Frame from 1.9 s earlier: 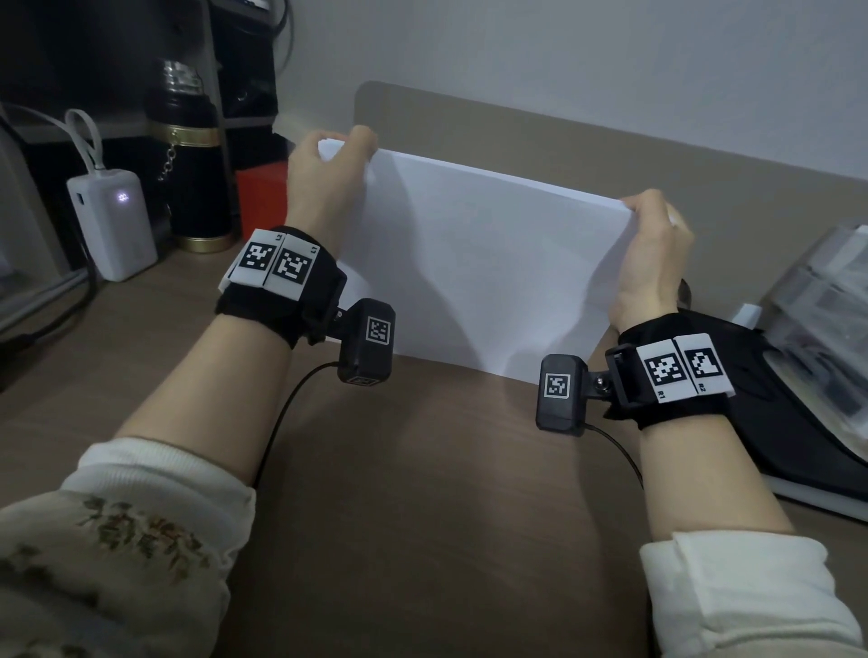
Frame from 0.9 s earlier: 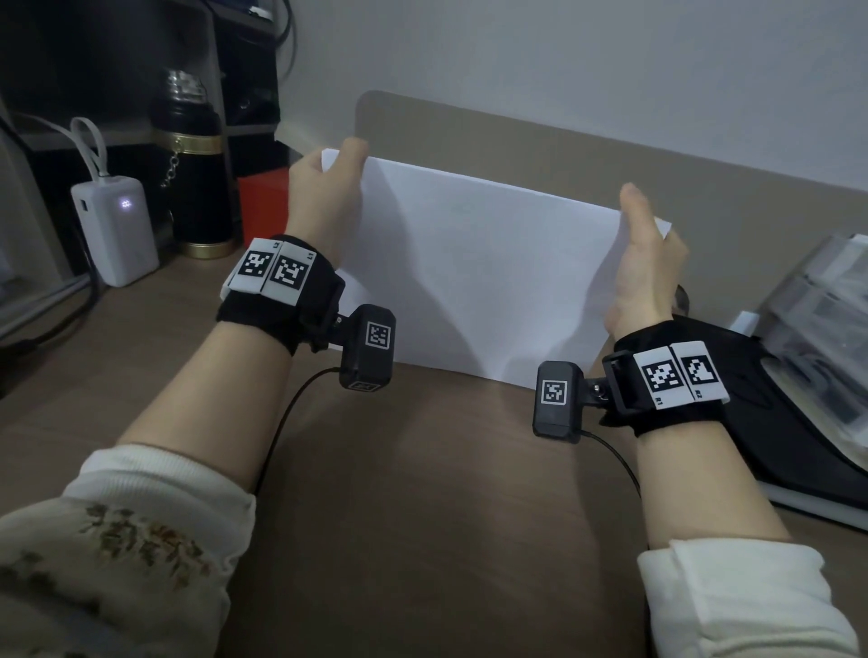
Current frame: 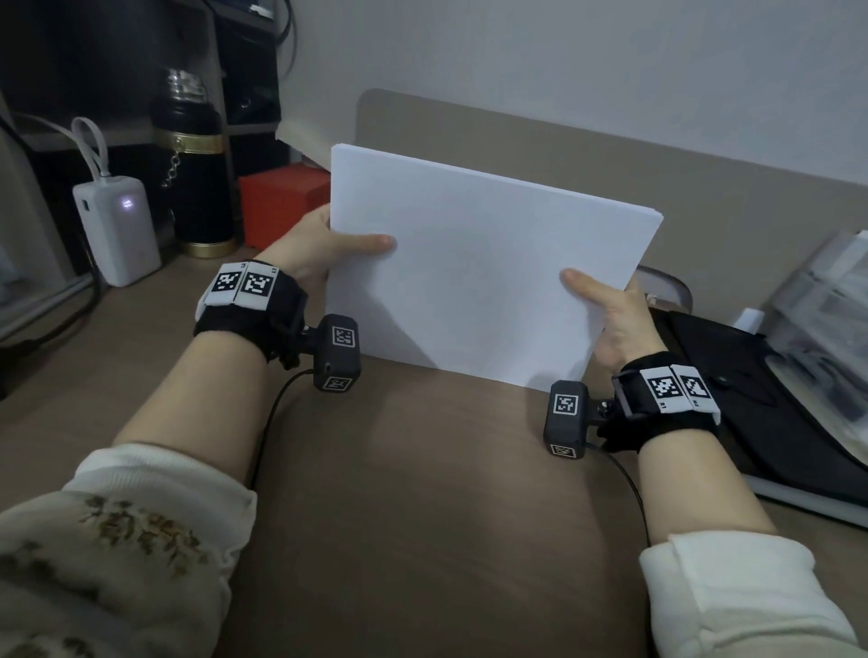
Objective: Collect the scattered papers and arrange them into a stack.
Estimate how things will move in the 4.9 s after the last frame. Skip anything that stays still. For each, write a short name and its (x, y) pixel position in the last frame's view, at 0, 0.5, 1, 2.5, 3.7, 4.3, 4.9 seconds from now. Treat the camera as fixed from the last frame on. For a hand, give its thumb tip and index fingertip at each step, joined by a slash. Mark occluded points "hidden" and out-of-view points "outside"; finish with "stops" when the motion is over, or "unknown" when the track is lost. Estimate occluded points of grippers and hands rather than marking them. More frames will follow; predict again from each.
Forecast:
stack of white papers: (477, 277) (476, 258) (478, 235) (495, 179) (499, 218) (512, 219) (516, 226)
left hand: (395, 247)/(392, 218) (394, 224)/(386, 203) (442, 130)/(413, 172) (433, 229)/(427, 215) (434, 217)/(413, 188) (444, 232)/(442, 215) (460, 244)/(458, 228)
right hand: (557, 278)/(564, 254) (550, 284)/(560, 259) (555, 239)/(566, 201) (526, 247)/(537, 235) (524, 252)/(538, 236) (562, 220)/(578, 211) (560, 229)/(575, 221)

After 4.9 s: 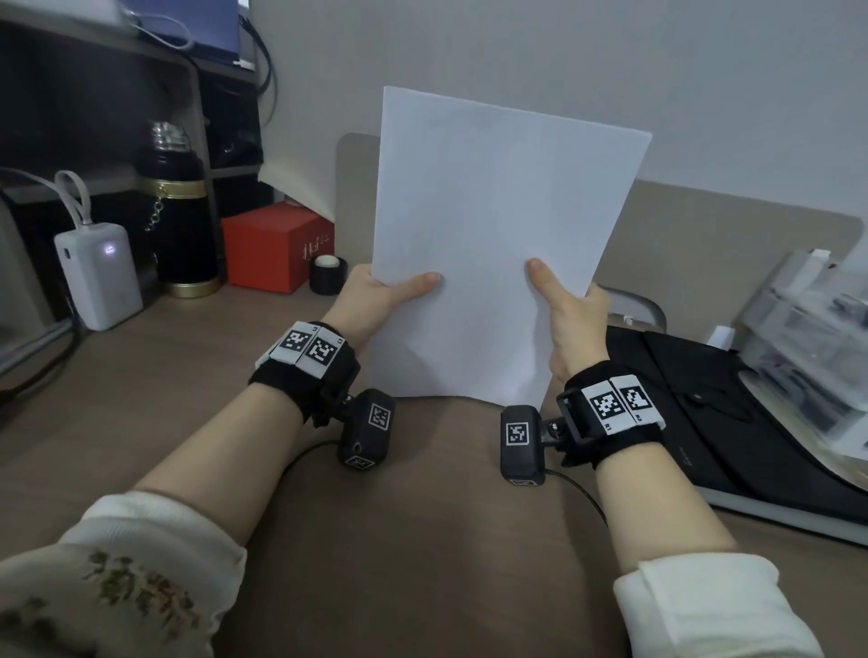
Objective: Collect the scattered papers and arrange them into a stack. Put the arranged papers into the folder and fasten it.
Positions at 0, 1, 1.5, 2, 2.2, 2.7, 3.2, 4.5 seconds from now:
stack of white papers: (488, 261) (485, 264) (484, 267) (473, 300) (466, 309) (418, 290) (371, 343) (355, 364)
left hand: (435, 279)/(433, 263) (439, 310)/(436, 281) (429, 322)/(432, 304) (435, 347)/(430, 345) (426, 343)/(431, 345) (393, 324)/(397, 330) (313, 355)/(293, 348) (298, 349)/(252, 364)
right hand: (529, 262)/(542, 254) (595, 263)/(542, 258) unknown

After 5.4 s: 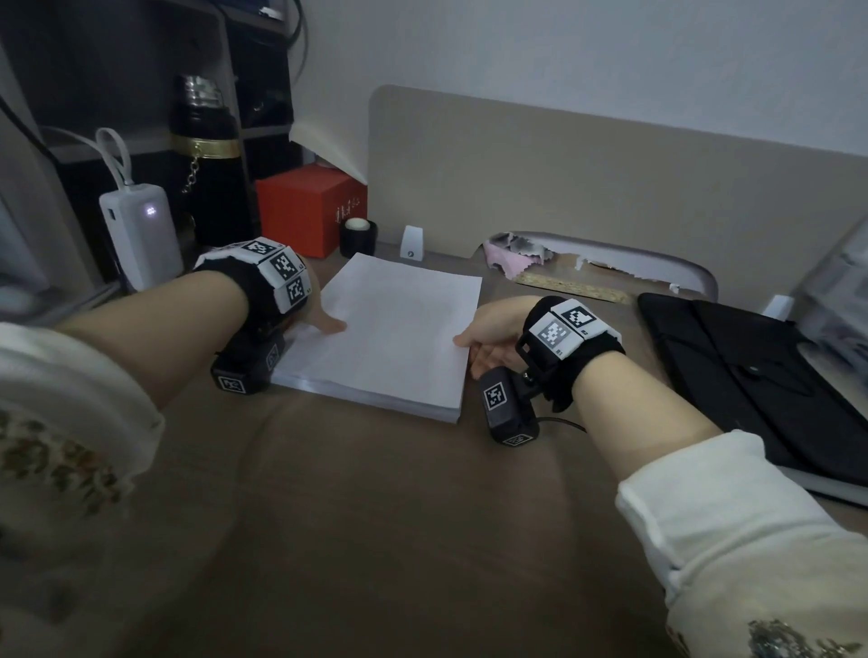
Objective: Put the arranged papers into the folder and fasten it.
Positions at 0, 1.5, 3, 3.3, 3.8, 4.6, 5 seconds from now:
stack of white papers: (388, 332) (376, 336) (357, 337) (378, 319) stops
black document folder with cord: (762, 391) (762, 391) (762, 391) (762, 391) (762, 391) (713, 388) (626, 398)
left hand: (344, 313)/(309, 303) (352, 301)/(308, 289) (325, 312)/(291, 298) (383, 276)/(356, 257) (547, 314)/(522, 295) (585, 337)/(561, 318) (553, 322)/(562, 292)
right hand: (456, 341)/(463, 364) (448, 326)/(454, 324) (427, 345)/(432, 345) (448, 321)/(464, 343) (592, 357)/(607, 350) (619, 371)/(632, 364) (565, 331)/(552, 346)

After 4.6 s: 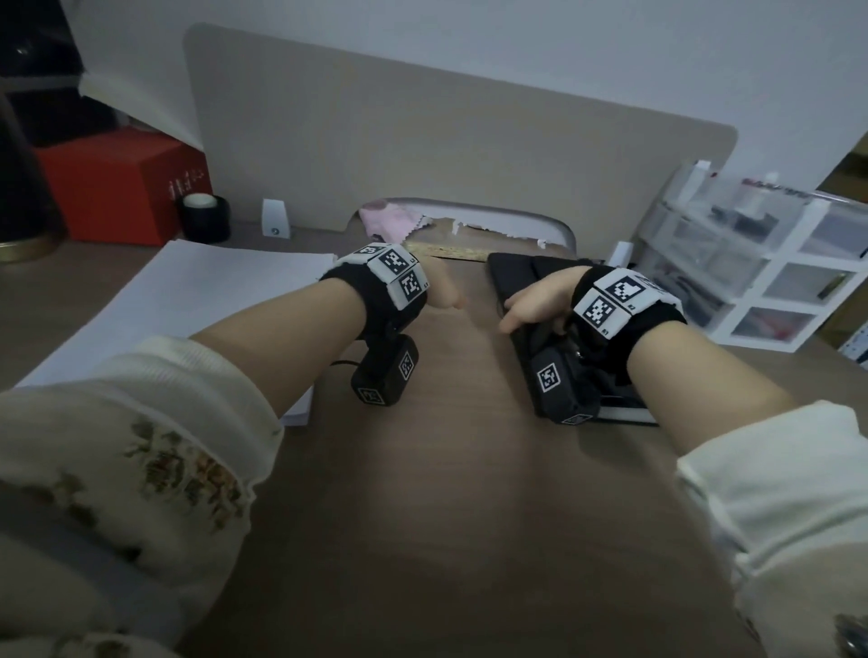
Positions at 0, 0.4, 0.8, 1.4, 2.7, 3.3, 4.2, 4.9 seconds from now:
black document folder with cord: (576, 332) (506, 355) (506, 353) (506, 354) (503, 353) (503, 354) (500, 349) (497, 350)
left hand: (463, 302)/(441, 285) (430, 291)/(438, 259) (455, 323)/(449, 299) (361, 214)/(366, 222) (456, 241)/(455, 248) (428, 242)/(432, 226) (439, 315)/(438, 305) (512, 340)/(479, 313)
right hand: (497, 330)/(510, 321) (441, 298)/(431, 315) (493, 309)/(490, 301) (482, 308)/(480, 309) (496, 320)/(509, 349) (461, 264)/(425, 262) (466, 333)/(467, 305) (558, 259)/(525, 242)

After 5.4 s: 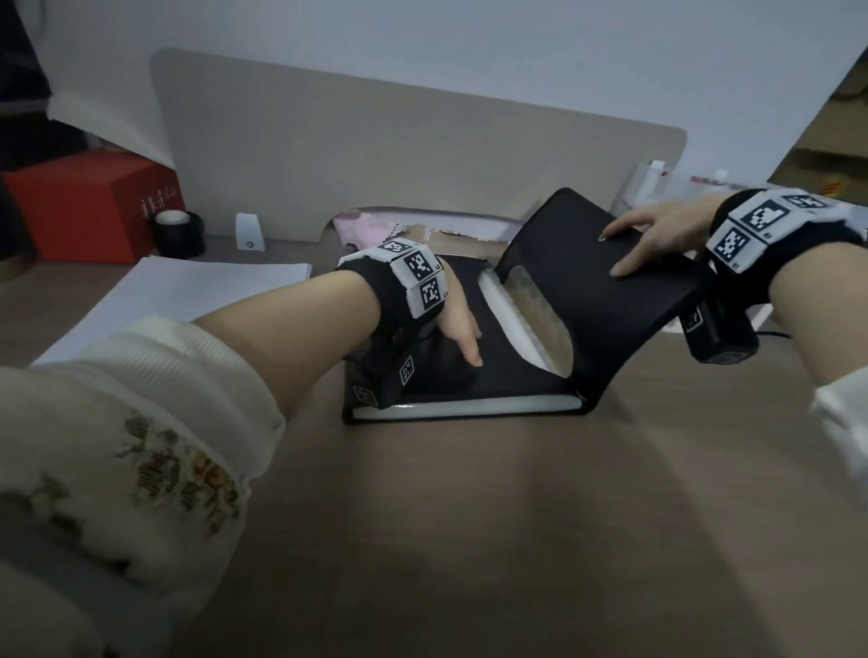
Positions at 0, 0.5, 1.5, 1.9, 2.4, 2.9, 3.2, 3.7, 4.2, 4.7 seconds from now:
stack of white papers: (174, 309) (174, 309) (174, 309) (174, 309) (174, 309) (174, 309) (174, 309) (174, 309) (174, 309) (193, 331)
black document folder with cord: (472, 339) (481, 343) (467, 353) (451, 366) (449, 369) (450, 374) (453, 382) (447, 394) stops
left hand: (475, 359)/(469, 329) (534, 359)/(515, 340) (544, 384)/(518, 362) (537, 402)/(520, 369) (526, 362)/(522, 350) (468, 360)/(477, 320) (462, 373)/(476, 324) (405, 303)/(403, 312) (168, 278)/(121, 276) (169, 320)/(109, 309)
right hand: (615, 273)/(600, 244) (642, 316)/(618, 282) (527, 338)/(521, 330) (513, 301)/(531, 308) (496, 270)/(506, 288) (476, 296)/(485, 297) (474, 314)/(494, 305) (384, 227)/(381, 233) (303, 259)/(297, 281) (307, 267)/(315, 291)

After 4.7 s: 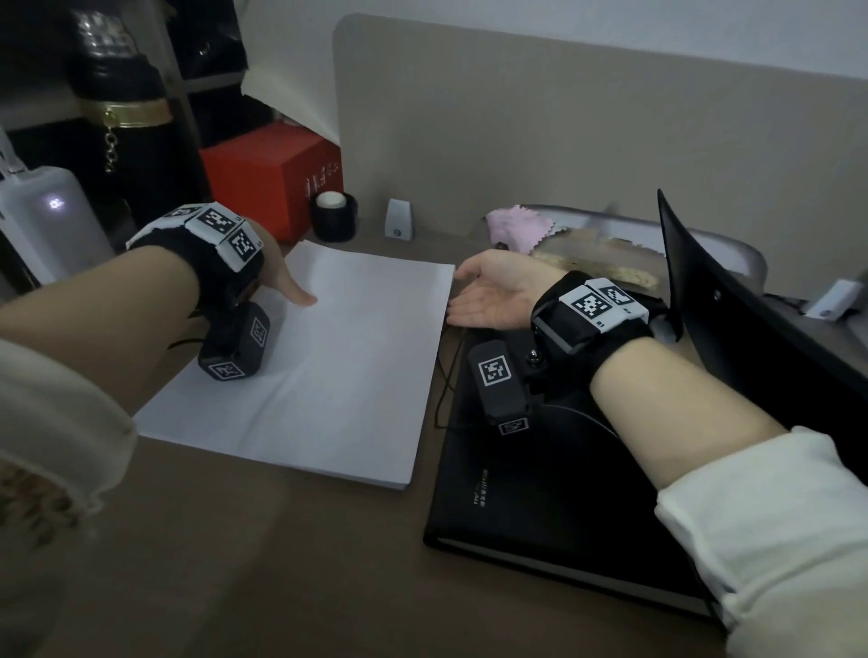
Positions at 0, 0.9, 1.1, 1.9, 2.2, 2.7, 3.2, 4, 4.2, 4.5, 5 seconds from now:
stack of white papers: (332, 353) (330, 354) (329, 345) (477, 192) (558, 247) (650, 285) (635, 321) (632, 325) (635, 323) (640, 326) (621, 318)
black document folder with cord: (583, 450) (583, 450) (583, 450) (583, 450) (583, 450) (583, 450) (652, 443) (666, 445) (667, 443) (611, 420) (515, 391)
left hand: (312, 313)/(266, 288) (309, 310)/(308, 303) (303, 302)/(309, 289) (443, 111)/(371, 125) (464, 202)/(456, 204) (497, 301)/(483, 328) (509, 349)/(502, 348) (538, 329)/(516, 333) (530, 328)/(518, 335) (489, 313)/(472, 330) (431, 270)/(399, 280)
right hand: (456, 281)/(458, 304) (458, 283)/(455, 300) (453, 277)/(461, 292) (526, 210)/(508, 195) (596, 261)/(574, 240) (702, 302)/(693, 274) (687, 333)/(661, 309) (680, 347)/(662, 324) (685, 345)/(666, 321) (691, 338)/(668, 312) (672, 332)/(648, 308)

